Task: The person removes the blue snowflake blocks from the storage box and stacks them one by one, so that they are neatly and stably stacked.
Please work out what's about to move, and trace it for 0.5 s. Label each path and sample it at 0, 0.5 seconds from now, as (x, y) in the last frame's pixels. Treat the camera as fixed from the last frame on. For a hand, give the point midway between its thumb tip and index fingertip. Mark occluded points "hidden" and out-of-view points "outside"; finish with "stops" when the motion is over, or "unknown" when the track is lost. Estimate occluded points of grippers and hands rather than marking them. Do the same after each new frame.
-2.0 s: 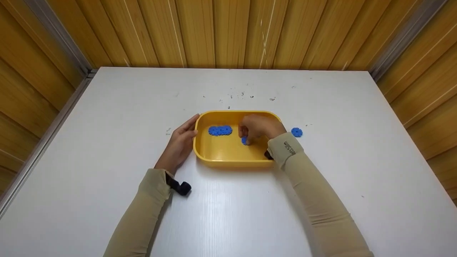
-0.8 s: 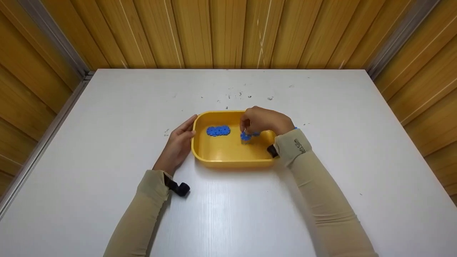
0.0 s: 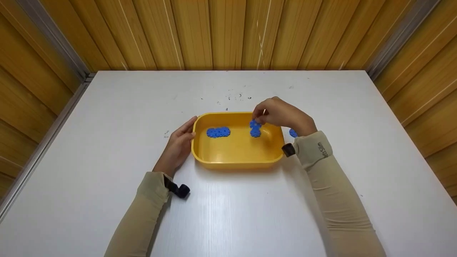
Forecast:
blue snowflake block: (256, 125) (268, 122)
right hand: (260, 124) (273, 120)

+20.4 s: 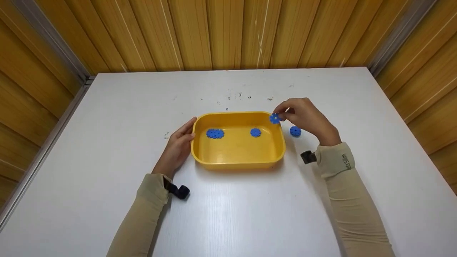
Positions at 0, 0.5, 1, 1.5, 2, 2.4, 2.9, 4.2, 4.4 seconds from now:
blue snowflake block: (275, 119) (285, 118) (293, 123) (296, 127) stops
right hand: (281, 118) (292, 118) (300, 123) (304, 127) (303, 128) (303, 129) (303, 129) (290, 117) (283, 115)

